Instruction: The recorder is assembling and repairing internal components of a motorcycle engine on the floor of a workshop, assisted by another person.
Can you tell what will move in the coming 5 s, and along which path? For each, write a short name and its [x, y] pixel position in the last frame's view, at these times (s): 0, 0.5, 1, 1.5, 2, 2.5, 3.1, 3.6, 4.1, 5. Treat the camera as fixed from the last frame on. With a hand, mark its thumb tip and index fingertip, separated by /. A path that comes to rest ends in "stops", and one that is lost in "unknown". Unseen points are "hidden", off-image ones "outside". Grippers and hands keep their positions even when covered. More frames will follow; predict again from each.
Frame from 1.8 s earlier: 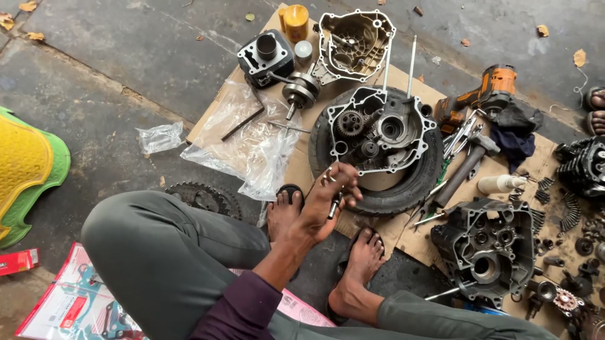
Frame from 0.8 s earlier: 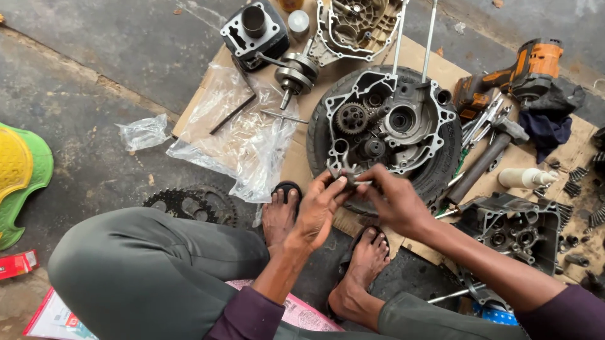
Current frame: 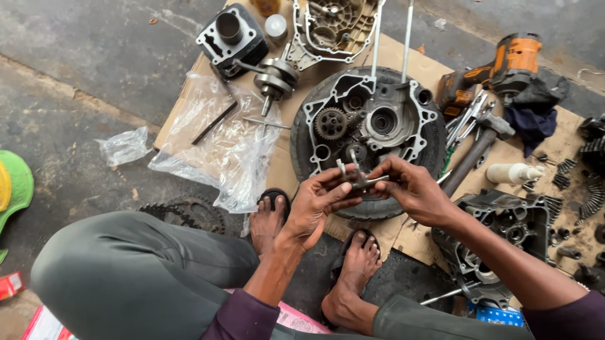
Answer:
metal gear shift forks: [354, 178] [345, 179] [306, 189] [304, 193] [300, 183] [298, 183] [296, 183] [348, 161] [355, 154] [342, 161]
short steel fork shaft: [371, 181] [364, 193] [379, 197] [368, 144] [363, 129] [359, 127] hidden hidden hidden [388, 139]
left hand: [347, 185]/[356, 169] [357, 196]/[354, 185] [326, 201]/[320, 188] [319, 196]/[318, 189] [314, 186]/[312, 179] [312, 185]/[309, 179] [311, 182]/[307, 180] [359, 151]/[354, 135] [364, 145]/[356, 130] [358, 146]/[365, 145]
right hand: [379, 185]/[374, 178] [366, 202]/[365, 193] [393, 205]/[388, 195] [380, 152]/[379, 140] [363, 134]/[366, 123] [361, 129]/[361, 124] [359, 133]/[362, 125] [365, 124]/[364, 116] [369, 129]/[368, 119] [412, 134]/[412, 129]

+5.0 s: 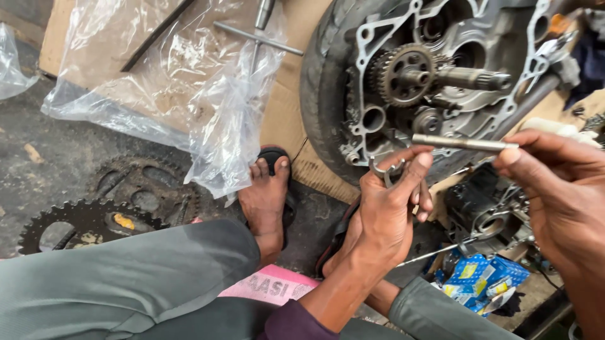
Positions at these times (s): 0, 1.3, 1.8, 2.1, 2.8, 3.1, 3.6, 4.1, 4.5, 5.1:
metal gear shift forks: [392, 175] [400, 185] [368, 179] [367, 178] [367, 171] [372, 163] [398, 141] [403, 139] [408, 137] [407, 142]
short steel fork shaft: [463, 144] [474, 164] [421, 117] [421, 116] [424, 103] hidden hidden hidden hidden [424, 107]
left hand: [426, 163]/[432, 155] [431, 176]/[431, 159] [384, 164]/[384, 163] [384, 163]/[384, 166] [383, 155]/[382, 159] [387, 152]/[385, 138] [420, 150]/[392, 95] [425, 140]/[402, 91] [428, 136]/[420, 106] [429, 141]/[417, 106]
right hand: [512, 153]/[511, 141] [481, 178]/[482, 157] [423, 126]/[430, 107] [421, 121]/[430, 105] [432, 113]/[438, 104] [430, 113]/[430, 101] [438, 113]/[438, 96] [423, 107]/[433, 92] [428, 111]/[436, 98] [425, 112]/[428, 101]

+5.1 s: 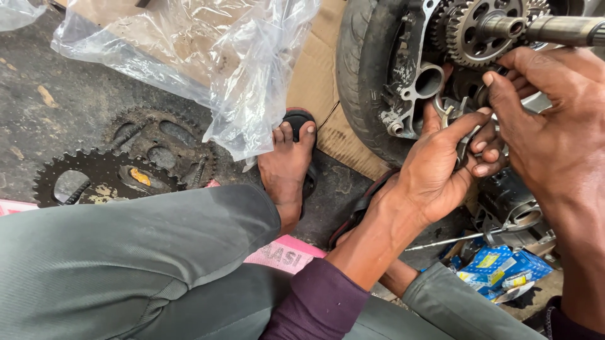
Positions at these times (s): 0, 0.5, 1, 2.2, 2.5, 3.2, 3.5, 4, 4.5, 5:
metal gear shift forks: [455, 118] [460, 136] [565, 224] [604, 268] [468, 167] [435, 129] [431, 126] [433, 109] [457, 91] [452, 83]
short steel fork shaft: [492, 72] [506, 79] outside outside [549, 104] [483, 60] [489, 55] hidden hidden hidden
left hand: [485, 114]/[466, 81] [495, 136]/[475, 79] outside/[592, 148] outside [501, 160]/[491, 130] [462, 120]/[444, 92] [459, 116]/[442, 88] [460, 102]/[440, 70] [487, 84]/[452, 36] [479, 75]/[467, 54]
right hand: [491, 77]/[497, 65] [514, 91]/[522, 84] outside outside [600, 121]/outside [494, 70]/[503, 54] [495, 62]/[504, 44] [509, 47]/[508, 34] [513, 48]/[515, 27] [498, 40]/[510, 24]

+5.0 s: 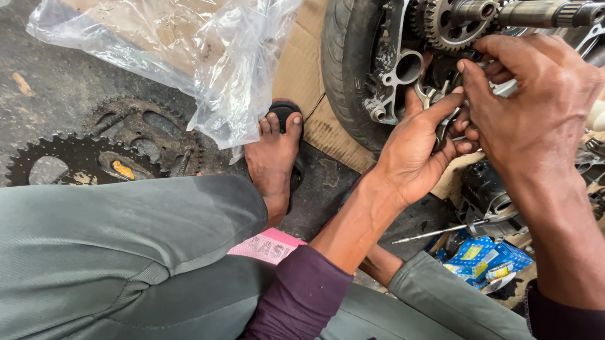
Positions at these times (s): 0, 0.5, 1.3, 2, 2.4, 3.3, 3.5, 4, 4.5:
metal gear shift forks: [435, 101] [431, 105] [434, 107] [438, 117] [479, 165] [592, 292] [587, 286] [589, 262] [500, 188]
short steel fork shaft: hidden [463, 62] [469, 63] [487, 68] [560, 120] outside outside outside [539, 151]
left hand: [458, 95]/[449, 75] [457, 101]/[445, 72] [460, 106]/[441, 63] [467, 115]/[460, 68] [518, 172]/[512, 111] outside outside outside [559, 186]/[569, 180]
right hand: [475, 66]/[485, 53] [475, 71]/[484, 55] [479, 68]/[485, 55] [506, 76]/[512, 70] [598, 144]/outside outside outside outside [556, 199]/[551, 179]

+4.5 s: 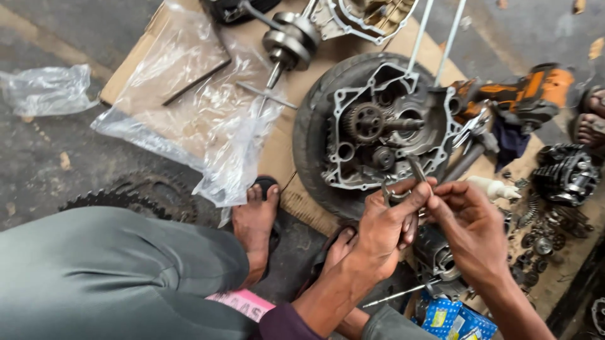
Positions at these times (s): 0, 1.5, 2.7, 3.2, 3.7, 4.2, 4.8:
metal gear shift forks: [396, 196] [354, 178] [353, 169] [354, 172] [354, 173] [359, 179] [448, 245]
short steel fork shaft: [419, 174] [365, 141] [366, 145] [367, 147] [367, 146] [376, 146] [484, 193]
left hand: [422, 188]/[432, 186] [370, 171]/[360, 152] [365, 163]/[359, 145] [367, 168]/[363, 153] [368, 169]/[364, 152] [374, 175]/[367, 145] [469, 252]/[448, 180]
right hand: [434, 202]/[432, 191] [373, 146]/[376, 136] [371, 149]/[375, 140] [371, 152]/[374, 140] [373, 152]/[376, 139] [382, 153]/[385, 141] [510, 214]/[520, 206]

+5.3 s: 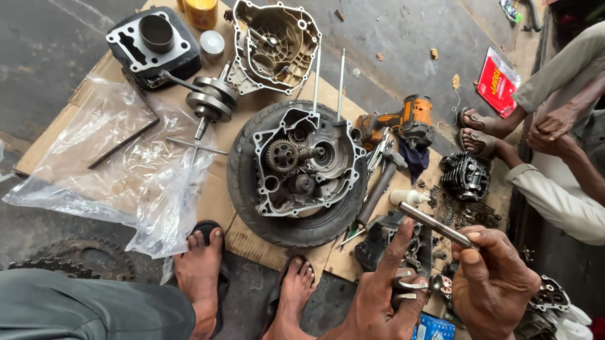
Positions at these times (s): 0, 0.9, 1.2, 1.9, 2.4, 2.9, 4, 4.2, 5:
metal gear shift forks: [406, 287] [284, 198] [281, 196] [282, 192] [284, 187] [282, 188] [284, 189] [287, 187] [324, 235]
short steel fork shaft: [438, 226] [298, 157] [293, 153] [286, 159] [282, 164] [281, 161] [278, 163] [285, 161] [539, 278]
left hand: [418, 285]/[400, 216] [290, 186]/[285, 173] [288, 184]/[280, 170] [288, 181]/[280, 166] [292, 180]/[288, 171] [290, 180]/[286, 171] [291, 182]/[286, 163] [297, 182]/[295, 161] [344, 233]/[339, 240]
right hand: [467, 251]/[468, 237] [301, 160]/[302, 151] [296, 158]/[299, 148] [293, 163]/[296, 153] [288, 168]/[292, 155] [287, 166]/[292, 157] [291, 165]/[294, 153] [299, 165]/[301, 153] [570, 280]/[552, 274]

